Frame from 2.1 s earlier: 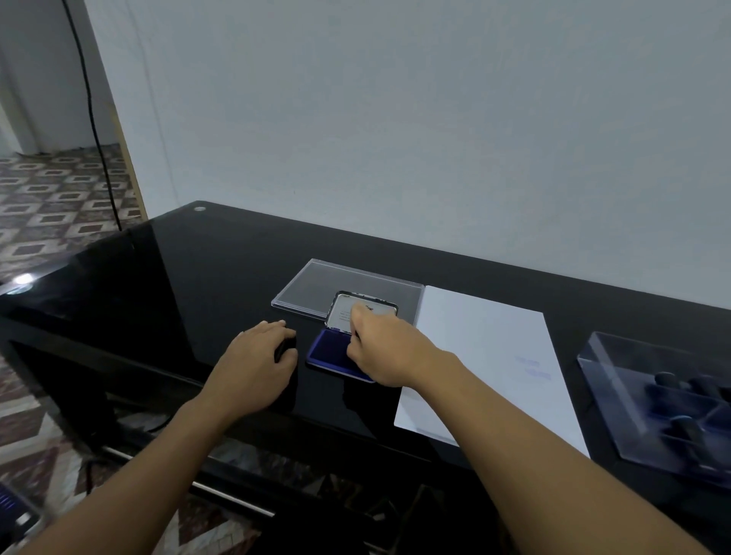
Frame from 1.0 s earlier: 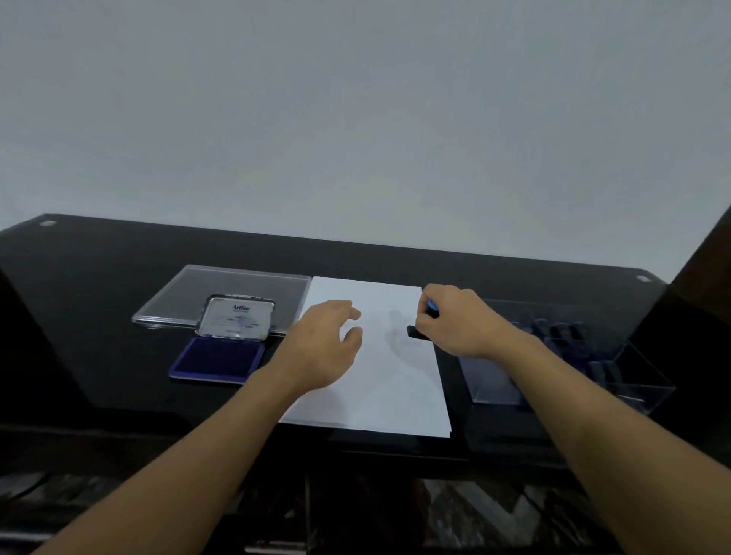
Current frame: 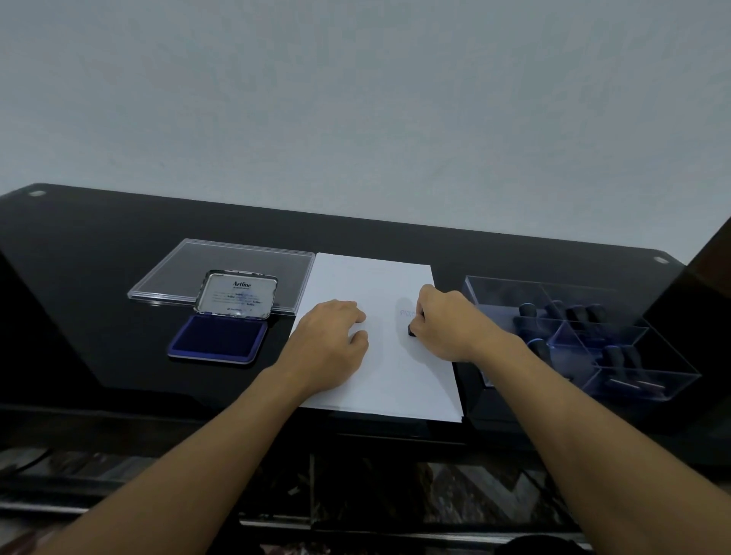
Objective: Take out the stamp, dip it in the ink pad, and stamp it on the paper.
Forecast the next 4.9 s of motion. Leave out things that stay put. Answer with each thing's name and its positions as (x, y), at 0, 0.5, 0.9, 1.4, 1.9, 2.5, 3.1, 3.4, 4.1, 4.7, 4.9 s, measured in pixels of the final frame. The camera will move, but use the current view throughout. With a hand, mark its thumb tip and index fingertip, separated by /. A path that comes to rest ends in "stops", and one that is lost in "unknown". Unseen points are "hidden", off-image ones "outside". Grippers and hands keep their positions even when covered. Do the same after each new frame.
black stamp with blue cap: (415, 327) (420, 320) (430, 291) (326, 295) (239, 315) (252, 311) (265, 308) (347, 305) (425, 321) (417, 334) (416, 334)
left hand: (359, 325)/(363, 310) (355, 312)/(360, 296) (340, 293)/(344, 275) (214, 301)/(222, 286) (148, 343)/(150, 321) (149, 340)/(151, 318) (156, 328)/(163, 303) (240, 308)/(248, 285) (346, 330)/(350, 310) stops
right hand: (422, 316)/(429, 319) (423, 310)/(428, 314) (425, 282)/(428, 289) (319, 285)/(324, 292) (222, 320)/(228, 323) (221, 321)/(226, 321) (249, 306)/(253, 309) (338, 299)/(342, 305) (424, 313)/(427, 319) (424, 323)/(430, 328) (425, 325)/(429, 330)

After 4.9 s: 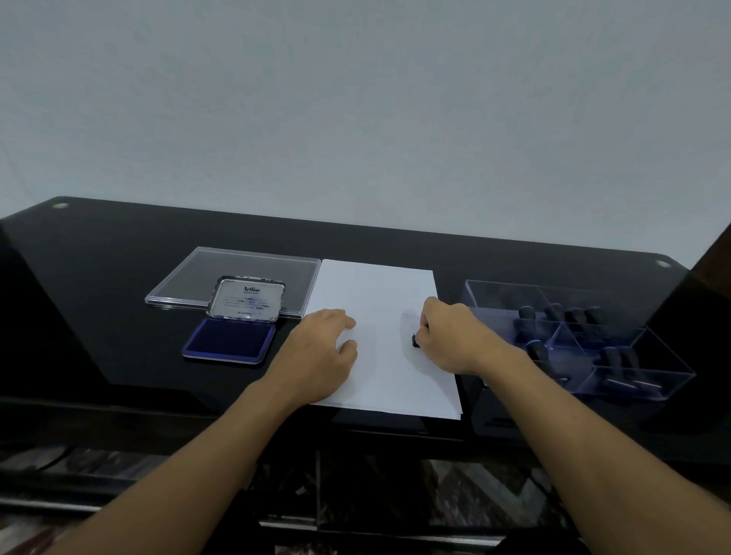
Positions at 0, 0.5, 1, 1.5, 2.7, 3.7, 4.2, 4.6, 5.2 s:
black stamp with blue cap: (418, 336) (418, 336) (432, 302) (482, 288) (518, 347) stops
black stamp with blue cap: (527, 319) (527, 319) (527, 319) hidden hidden (518, 326) (528, 325) (530, 303) (383, 270)
left hand: (350, 334)/(354, 315) (347, 328)/(353, 309) (345, 314)/(350, 294) (382, 302)/(385, 283) (462, 311)/(464, 296) (486, 296)/(481, 279) (486, 298)/(480, 280) (478, 292)/(474, 281) (282, 292)/(287, 279)
right hand: (426, 327)/(430, 331) (423, 327)/(429, 330) (428, 293)/(432, 300) (474, 280)/(487, 273) (508, 346)/(518, 341) (515, 308)/(517, 311) (522, 307)/(516, 309) (525, 294)/(547, 304) (377, 252)/(380, 261)

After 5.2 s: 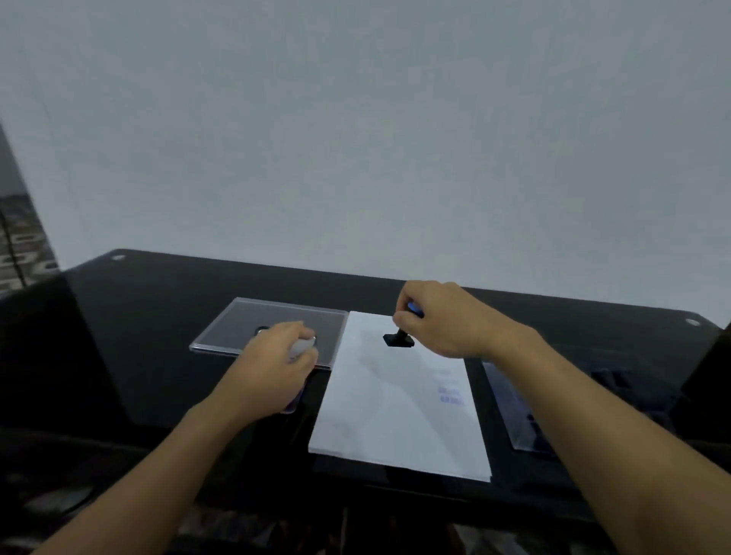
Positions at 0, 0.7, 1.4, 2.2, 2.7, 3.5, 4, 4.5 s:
black stamp with blue cap: (405, 327) (276, 366) (317, 366) (367, 365) (457, 377) (442, 401) (444, 402) (425, 338)
left hand: (311, 346)/(316, 333) (208, 398)/(210, 377) (208, 395)/(210, 374) (287, 356)/(291, 342) (377, 369)/(379, 352) (377, 386)/(378, 368) (376, 387)/(379, 367) (317, 349)/(321, 334)
right hand: (400, 311)/(402, 320) (265, 368)/(275, 370) (262, 370)/(268, 370) (361, 356)/(367, 362) (454, 372)/(458, 376) (448, 391)/(456, 395) (447, 395)/(451, 394) (415, 336)/(423, 337)

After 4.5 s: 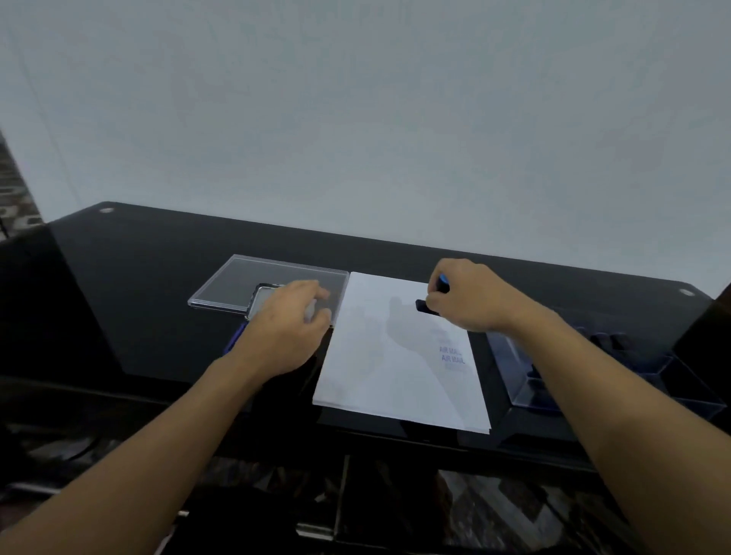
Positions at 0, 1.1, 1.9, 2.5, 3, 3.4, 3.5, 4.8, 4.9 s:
black stamp with blue cap: (435, 296) (268, 324) (289, 323) (451, 338) (456, 363) (454, 366) (454, 367) (485, 315) (497, 316)
left hand: (325, 305)/(328, 290) (203, 347)/(205, 327) (211, 333)/(213, 315) (370, 325)/(372, 307) (381, 346)/(384, 328) (380, 349)/(383, 332) (381, 349)/(384, 332) (387, 309)/(390, 292) (396, 311)/(398, 293)
right hand: (425, 295)/(434, 296) (262, 329)/(265, 326) (285, 330)/(282, 325) (449, 339)/(450, 336) (456, 364)/(463, 365) (451, 365)/(456, 361) (453, 367)/(456, 362) (484, 307)/(490, 300) (495, 306)/(504, 298)

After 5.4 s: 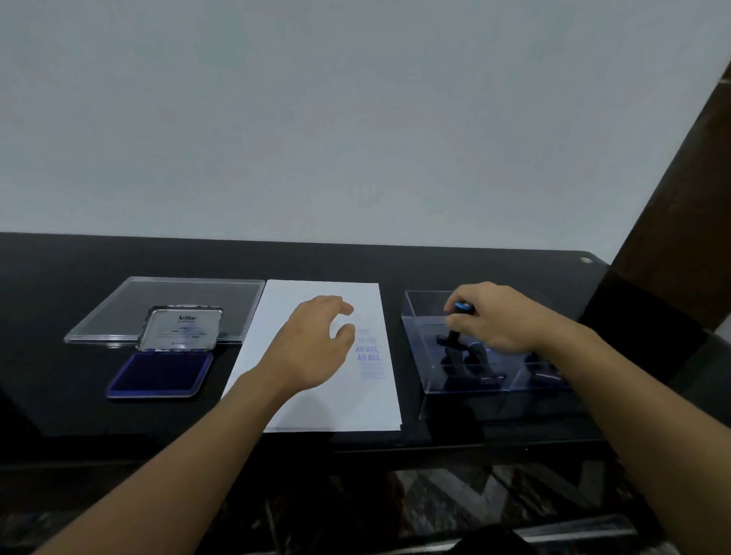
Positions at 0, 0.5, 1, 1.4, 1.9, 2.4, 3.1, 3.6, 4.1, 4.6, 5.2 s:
black stamp with blue cap: (458, 324) (441, 349) (435, 356) stops
black stamp with purple cap: (496, 316) (496, 316) (496, 316) (496, 316) (496, 316) (493, 314) (500, 290) (359, 281) (173, 329) (146, 350) (145, 352)
left hand: (349, 319)/(351, 302) (370, 320)/(369, 305) (374, 317)/(373, 302) (389, 306)/(391, 292) (449, 297)/(447, 283) (451, 302)/(450, 288) (419, 285)/(422, 269) (240, 299)/(246, 287) (78, 384)/(79, 359) (77, 396)/(81, 369) (79, 395)/(81, 370)
right hand: (445, 316)/(449, 318) (433, 346)/(435, 341) (430, 341)/(436, 352) (472, 304)/(460, 314) (505, 297)/(491, 299) (495, 307)/(477, 308) (494, 283)/(495, 275) (356, 268)/(354, 269) (158, 341)/(165, 335) (136, 362)/(137, 356) (136, 363)/(136, 357)

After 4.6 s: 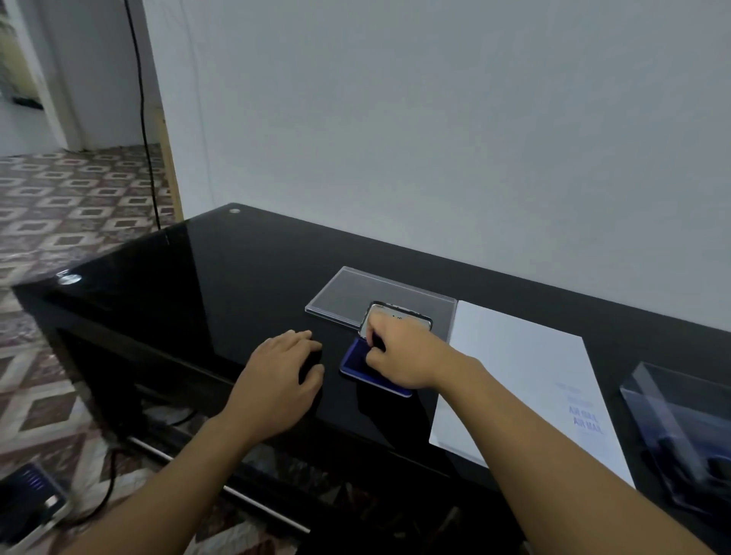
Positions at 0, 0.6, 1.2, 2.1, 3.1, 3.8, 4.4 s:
black stamp with purple cap: (377, 342) (378, 344) (451, 345) (702, 471) (659, 485) (662, 413) (420, 351)
left hand: (320, 363)/(321, 340) (320, 362)/(321, 340) (351, 340)/(357, 326) (502, 413)/(503, 392) (502, 417)/(504, 396) (458, 354)/(459, 337) (317, 361)/(319, 344)
right hand: (368, 350)/(370, 345) (367, 351)/(369, 345) (434, 340)/(436, 342) (608, 434)/(619, 437) (591, 448)/(596, 443) (587, 380)/(591, 383) (406, 357)/(406, 351)

